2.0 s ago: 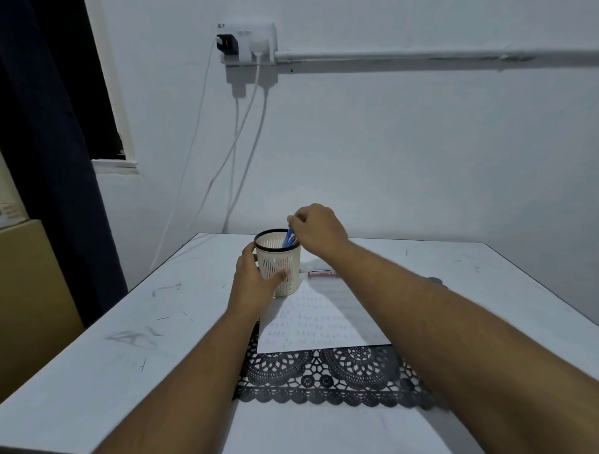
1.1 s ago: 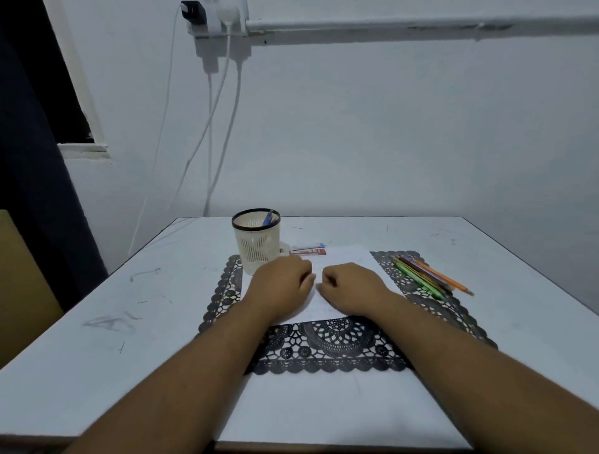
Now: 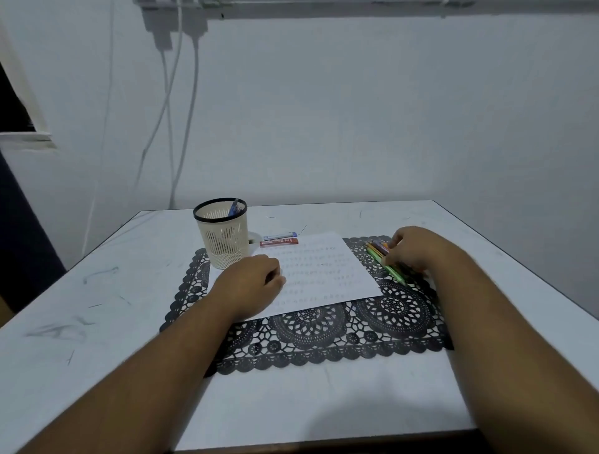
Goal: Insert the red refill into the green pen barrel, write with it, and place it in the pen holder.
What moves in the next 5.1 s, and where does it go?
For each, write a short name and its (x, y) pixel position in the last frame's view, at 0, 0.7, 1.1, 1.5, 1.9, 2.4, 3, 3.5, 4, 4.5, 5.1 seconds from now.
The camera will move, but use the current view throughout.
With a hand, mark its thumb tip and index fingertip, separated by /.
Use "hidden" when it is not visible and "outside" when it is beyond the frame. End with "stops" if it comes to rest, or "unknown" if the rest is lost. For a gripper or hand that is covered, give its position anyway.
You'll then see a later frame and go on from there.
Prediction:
green mechanical pencil: (386, 266) (368, 269) (356, 258) (270, 284) (277, 279) (268, 286) (281, 271) (278, 270) (274, 269) stops
white sheet of paper with writing: (298, 274) (298, 274) (298, 274) (298, 274) (286, 274) (283, 284) (290, 287) stops
left hand: (282, 274)/(270, 284) (283, 275)/(272, 286) (283, 274)/(273, 283) (275, 264)/(271, 258) (264, 280)/(263, 281) (253, 286)/(250, 288) (277, 276)/(277, 274) (275, 268)/(276, 272) stops
right hand: (382, 264)/(391, 249) (360, 271)/(378, 260) (358, 258)/(367, 256) (281, 276)/(283, 274) (308, 275)/(307, 263) (300, 290)/(303, 263) (300, 271)/(303, 279) (299, 265)/(298, 268) (303, 263)/(303, 267) (303, 276)/(303, 276) (299, 262)/(300, 267)

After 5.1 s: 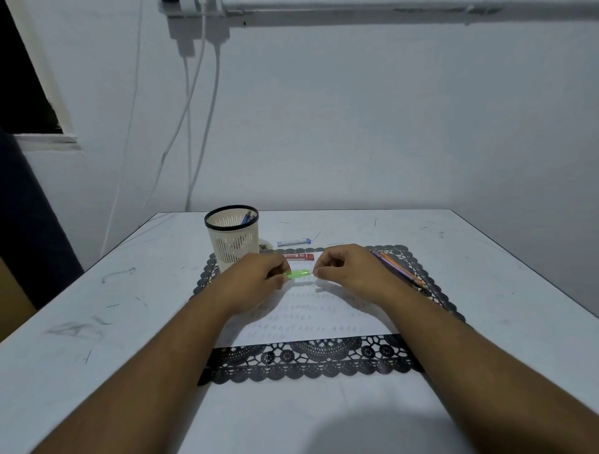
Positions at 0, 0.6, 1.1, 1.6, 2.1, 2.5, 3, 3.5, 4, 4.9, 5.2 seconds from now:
green mechanical pencil: (288, 275) (286, 275) (309, 297) (307, 297) (306, 302) stops
red lead refill case: (297, 256) (297, 256) (297, 256) (290, 255) (297, 250) (300, 250) (303, 251) (306, 247) (297, 240) (294, 242) (299, 238)
left hand: (286, 275)/(287, 281) (279, 277)/(290, 278) (306, 297)/(311, 293) (301, 295)/(304, 292) (298, 256)/(296, 234) (303, 259)/(307, 250) (303, 261)/(308, 256) (301, 254)/(303, 246) (308, 247)/(301, 228) (304, 251)/(300, 239) (299, 248)/(299, 230)
right hand: (315, 270)/(316, 274) (330, 272)/(330, 277) (329, 270)/(327, 275) (308, 259)/(308, 259) (310, 243)/(307, 245) (309, 248)/(307, 240) (313, 247)/(308, 247) (319, 240)/(313, 243) (308, 256)/(302, 256) (312, 247)/(309, 248) (321, 233)/(324, 239)

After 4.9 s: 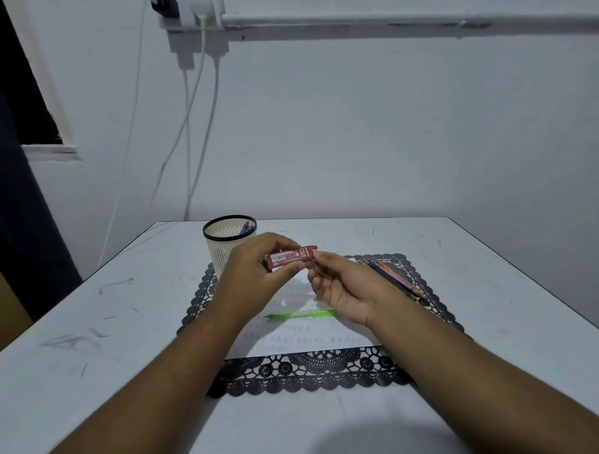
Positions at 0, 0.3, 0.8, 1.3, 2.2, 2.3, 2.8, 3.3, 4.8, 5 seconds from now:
green mechanical pencil: (301, 315) (301, 315) (301, 315) (301, 315) (301, 315) (301, 315) (301, 315) (301, 315) (322, 314) (314, 304)
red lead refill case: (291, 256) (295, 252) (295, 259) (298, 260) (298, 261) (298, 260) (299, 261) (298, 259) (304, 262) (304, 262)
left hand: (302, 261)/(298, 249) (297, 258)/(297, 241) (301, 270)/(298, 256) (304, 274)/(301, 258) (304, 274)/(302, 256) (303, 275)/(301, 256) (304, 276)/(304, 250) (299, 274)/(302, 235) (319, 310)/(321, 305) (308, 299)/(312, 298)
right hand: (310, 257)/(307, 258) (319, 244)/(322, 249) (311, 254)/(315, 252) (318, 246)/(321, 245) (317, 246)/(322, 244) (318, 245)/(324, 245) (315, 249)/(315, 243) (360, 218)/(361, 217) (351, 237)/(349, 233) (347, 238)/(347, 233)

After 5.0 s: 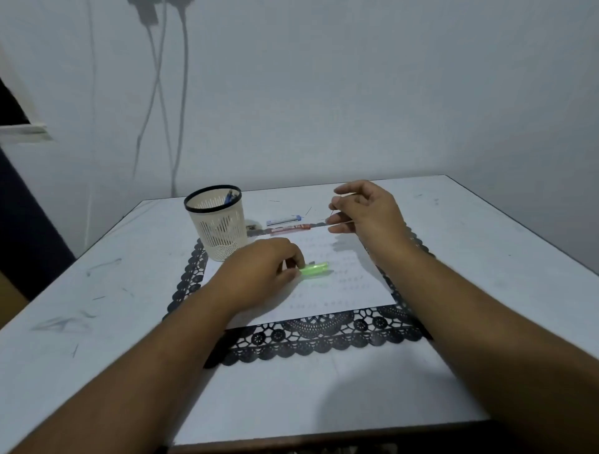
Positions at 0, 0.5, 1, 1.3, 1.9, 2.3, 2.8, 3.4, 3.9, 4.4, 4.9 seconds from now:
green mechanical pencil: (302, 271) (289, 244) (287, 243) (286, 241) (282, 241) (281, 247) (282, 251) (279, 256) (280, 256) (281, 252) (279, 251)
left hand: (298, 267)/(303, 266) (287, 246)/(290, 244) (285, 245)/(288, 242) (284, 244)/(287, 242) (279, 242)/(283, 241) (280, 249)/(282, 249) (280, 253)/(282, 253) (278, 256)/(280, 256) (277, 256)/(280, 256) (278, 252)/(281, 253) (279, 251)/(282, 252)
right hand: (336, 201)/(336, 196) (328, 193)/(329, 191) (323, 198)/(325, 195) (318, 208)/(316, 209) (315, 246)/(320, 252) (308, 264)/(312, 265) (307, 259)/(310, 263) (310, 258)/(308, 263) (314, 238)/(310, 239) (306, 237)/(304, 237) (308, 234)/(307, 234)

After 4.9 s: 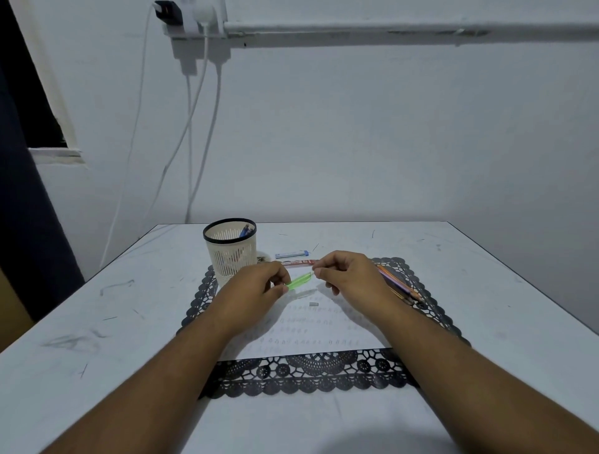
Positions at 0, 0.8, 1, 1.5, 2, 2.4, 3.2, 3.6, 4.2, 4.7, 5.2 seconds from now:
green mechanical pencil: (289, 286) (290, 284) (290, 284) (292, 283) (291, 283) (292, 284) (285, 290) (286, 286) (289, 283) (291, 281) (298, 275)
small grey pencil cap: (314, 304) (314, 304) (314, 304) (314, 304) (314, 304) (314, 304) (320, 291) (312, 277) (315, 272) (316, 270) (334, 249)
left hand: (288, 285)/(291, 286) (288, 283)/(292, 285) (287, 284)/(291, 285) (288, 282)/(293, 284) (288, 283)/(293, 284) (289, 283)/(294, 284) (281, 288)/(285, 292) (282, 285)/(287, 288) (284, 281)/(290, 284) (287, 281)/(292, 283) (293, 275)/(298, 275)
right hand: (317, 270)/(315, 271) (317, 267)/(316, 269) (318, 266)/(316, 269) (318, 265)/(316, 267) (317, 267)/(315, 275) (313, 262)/(312, 280) (321, 285)/(319, 286) (317, 272)/(314, 276) (319, 267)/(316, 267) (319, 262)/(318, 265) (312, 258)/(308, 266)

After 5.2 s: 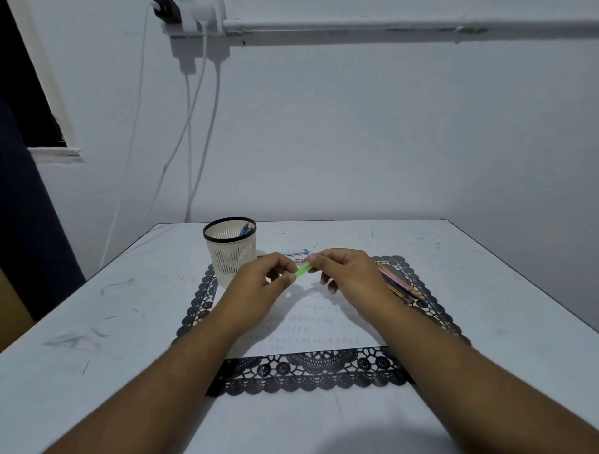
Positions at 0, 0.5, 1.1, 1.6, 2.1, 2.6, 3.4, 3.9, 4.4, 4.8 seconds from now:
green mechanical pencil: (298, 273) (331, 258) (332, 262) (332, 262) (331, 263) (332, 263) (333, 263) (336, 259) (343, 239) (395, 246)
small grey pencil cap: (334, 247) (354, 222) (358, 231) (355, 230) (355, 230) (357, 228) (357, 229) (364, 223) (371, 214) (426, 238)
left hand: (293, 274)/(297, 273) (311, 296)/(312, 298) (308, 294)/(309, 297) (310, 293)/(309, 298) (309, 294)/(309, 299) (311, 296)/(311, 300) (313, 299)/(311, 300) (311, 295)/(312, 294) (297, 270)/(302, 274) (306, 310)/(303, 282)
right hand: (311, 256)/(307, 265) (354, 221)/(344, 243) (352, 228)/(352, 253) (351, 228)/(353, 251) (352, 228)/(353, 251) (352, 227)/(354, 249) (352, 226)/(353, 250) (365, 222)/(357, 245) (335, 237)/(328, 245) (366, 250)/(359, 252)

